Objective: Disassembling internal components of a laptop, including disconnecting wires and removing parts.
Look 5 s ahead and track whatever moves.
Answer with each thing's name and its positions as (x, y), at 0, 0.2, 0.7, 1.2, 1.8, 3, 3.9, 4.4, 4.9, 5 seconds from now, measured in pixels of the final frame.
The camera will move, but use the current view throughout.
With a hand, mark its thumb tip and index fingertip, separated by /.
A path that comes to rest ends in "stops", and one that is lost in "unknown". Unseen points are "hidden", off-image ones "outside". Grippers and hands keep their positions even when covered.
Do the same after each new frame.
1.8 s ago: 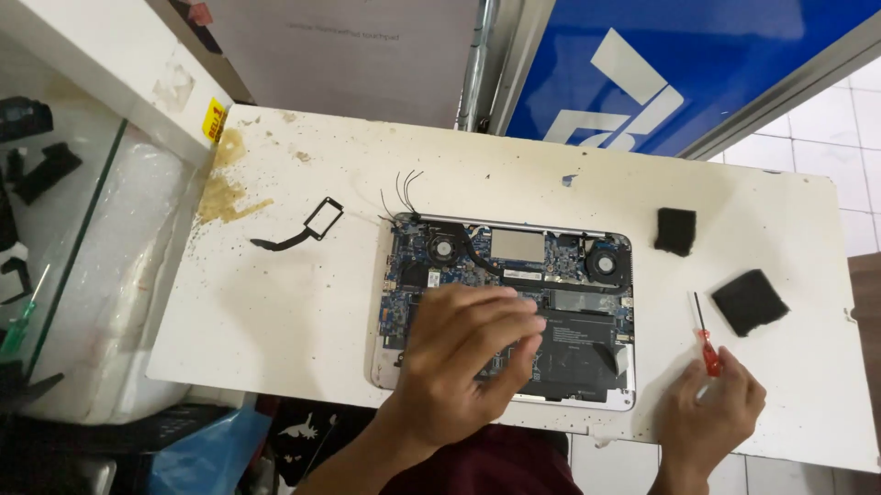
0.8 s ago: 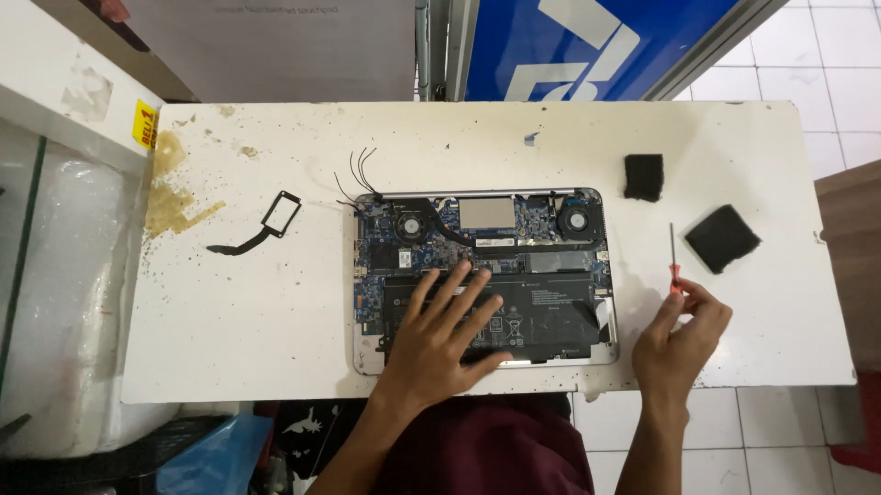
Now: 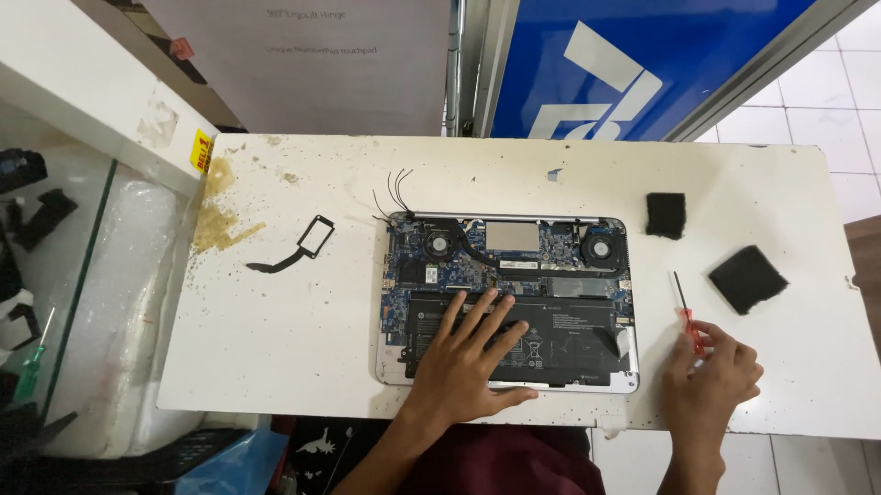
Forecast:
red-handled screwdriver: (687, 316) (689, 319) (689, 318) (694, 320) (694, 320) (682, 320) (731, 314) (700, 307) (688, 301) (675, 278)
left hand: (538, 394)/(527, 324) (538, 395)/(527, 322) (540, 393)/(528, 322) (529, 346)/(516, 301) (521, 324)/(501, 275) (411, 235)/(400, 231) (331, 287)/(328, 297) (454, 285)/(449, 267) (533, 293)/(513, 290) (536, 294)/(510, 292)
right hand: (689, 339)/(697, 329) (682, 340)/(697, 327) (683, 327)/(704, 316) (680, 321)/(690, 308) (557, 321)/(569, 287) (691, 338)/(694, 337) (732, 326)/(734, 326) (716, 293)/(705, 294) (673, 283)/(693, 311) (670, 279)/(689, 302)

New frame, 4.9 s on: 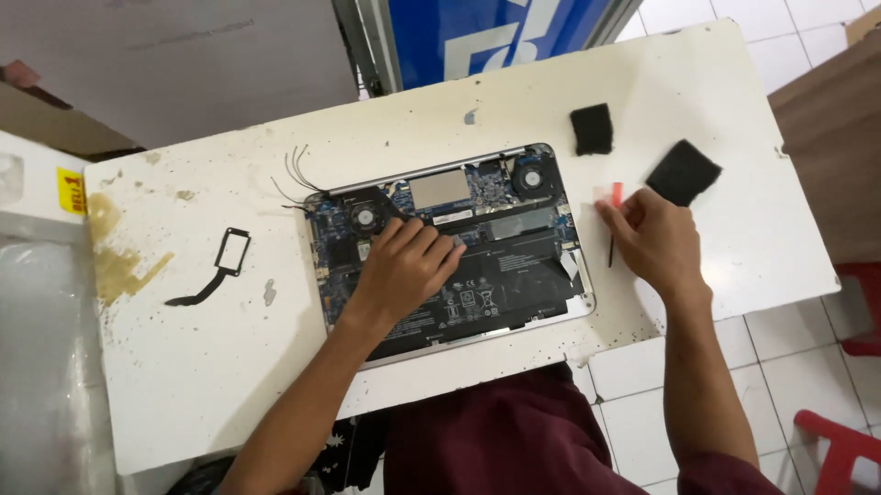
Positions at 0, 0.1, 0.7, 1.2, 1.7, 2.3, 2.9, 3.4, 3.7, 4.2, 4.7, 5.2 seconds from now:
red-handled screwdriver: (614, 220) (599, 200) (592, 231) stops
small black foam pad: (592, 129) (592, 129) (591, 132) (514, 154) (504, 147) (541, 197) (538, 197) (463, 211) (422, 219) (413, 218) (411, 218) (423, 189)
left hand: (462, 248)/(442, 250) (464, 248)/(439, 253) (460, 262)/(435, 273) (458, 253)/(431, 271) (456, 252)/(431, 268) (459, 252)/(432, 268) (447, 259)/(424, 266) (344, 209)/(341, 207) (371, 229)/(363, 233) (372, 230)/(363, 228) (377, 232)/(369, 209) (372, 227)/(375, 223)
right hand: (601, 204)/(625, 228) (598, 201)/(621, 220) (595, 138)/(593, 103) (510, 161)/(497, 156) (510, 152)/(489, 148) (510, 203)/(510, 195) (505, 203)/(506, 195) (424, 218)/(421, 209) (388, 230)/(389, 222) (382, 228)/(386, 221) (382, 233)/(385, 222) (388, 179)/(390, 194)

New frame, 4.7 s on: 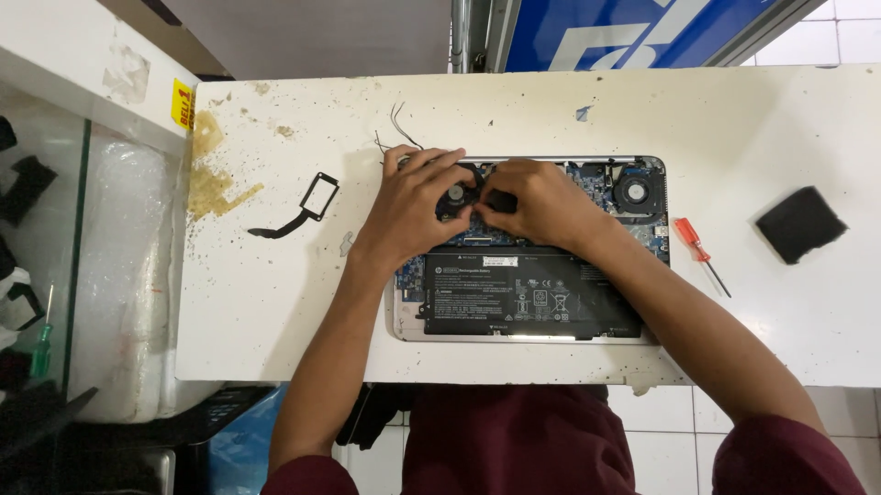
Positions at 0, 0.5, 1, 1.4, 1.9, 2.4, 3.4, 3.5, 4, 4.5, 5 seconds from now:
small black foam pad: (501, 201) (526, 173) (550, 165) (497, 189) (454, 196) (417, 221) (456, 325) stops
left hand: (475, 209)/(472, 184) (473, 203)/(476, 199) (474, 194)/(471, 195) (424, 171)/(422, 168) (412, 167)/(409, 165) (396, 166)/(402, 166) (434, 192)/(467, 206) (436, 190)/(468, 206) (422, 177)/(449, 206) (423, 174)/(436, 202) (433, 174)/(467, 191)
right hand: (480, 211)/(484, 200) (506, 157)/(501, 173) (553, 174)/(542, 145) (506, 181)/(487, 171) (460, 177)/(435, 177) (435, 206)/(406, 203) (456, 322)/(443, 327) stops

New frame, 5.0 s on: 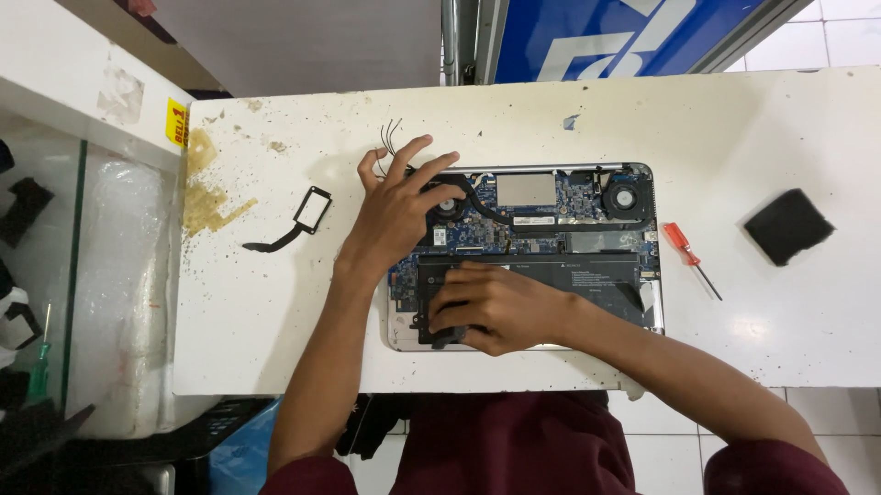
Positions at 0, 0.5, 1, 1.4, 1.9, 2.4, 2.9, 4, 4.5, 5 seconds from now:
small black foam pad: (449, 334) (684, 188) (674, 180) (661, 189) (678, 201) (688, 189) (666, 203) (608, 208) (578, 201) (601, 149)
left hand: (421, 186)/(455, 202) (431, 193)/(462, 202) (438, 188)/(466, 186) (439, 189)/(467, 185) (441, 191)/(471, 186) (439, 190)/(470, 184) (439, 190)/(470, 185) (441, 194)/(464, 187) stops
right hand: (446, 328)/(436, 334) (671, 211)/(626, 197) (667, 197)/(634, 189) (657, 204)/(624, 201) (674, 223)/(641, 217) (682, 206)/(659, 198) (659, 222)/(631, 217) (608, 208)/(593, 191) (588, 203)/(570, 187) (596, 158)/(608, 133)

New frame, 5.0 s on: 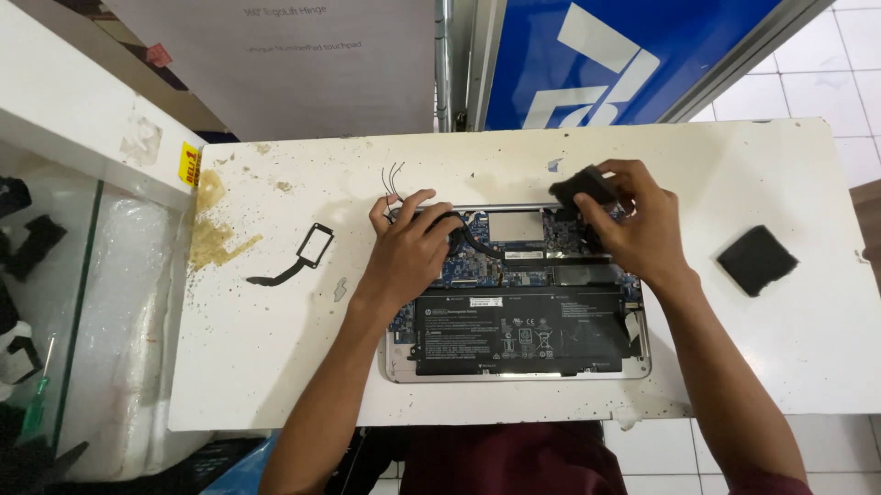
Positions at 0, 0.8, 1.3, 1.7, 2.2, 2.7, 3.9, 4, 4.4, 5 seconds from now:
small black foam pad: (582, 191) (527, 234) (513, 237) (511, 258) (510, 234) (510, 246) (510, 245) (511, 245) (512, 245) (504, 251)
left hand: (438, 231)/(458, 227) (437, 229)/(454, 223) (428, 217)/(436, 212) stops
right hand: (578, 199)/(587, 177) (542, 243)/(526, 235) (527, 255)/(507, 243) (525, 259)/(506, 242) (529, 246)/(508, 231) (526, 246)/(504, 232) (529, 242)/(508, 235) (528, 245)/(507, 235) (526, 245)/(504, 233) (514, 256)/(498, 240)

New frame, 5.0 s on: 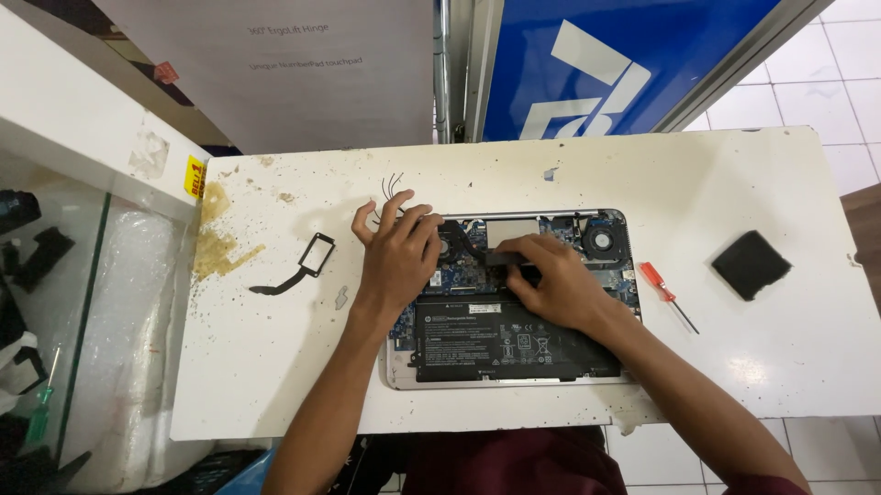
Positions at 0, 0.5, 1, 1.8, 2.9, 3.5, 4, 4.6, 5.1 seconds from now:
small black foam pad: (502, 258) (511, 240) (495, 271) (504, 265) (496, 249) (506, 264) (508, 251) (505, 261) (478, 264)
left hand: (431, 228)/(440, 225) (432, 229)/(441, 226) (435, 231)/(443, 227) (436, 232)/(444, 231) (440, 234)/(447, 233) (441, 237)/(450, 237) (449, 241)/(455, 241) (454, 249)/(462, 245) (438, 239)/(454, 233)
right hand: (512, 264)/(496, 248) (528, 246)/(508, 229) (505, 266)/(482, 258) (501, 266)/(484, 246) (511, 248)/(502, 239) (509, 261)/(496, 255) (525, 254)/(504, 242) (503, 264)/(492, 252) (486, 276)/(471, 263)

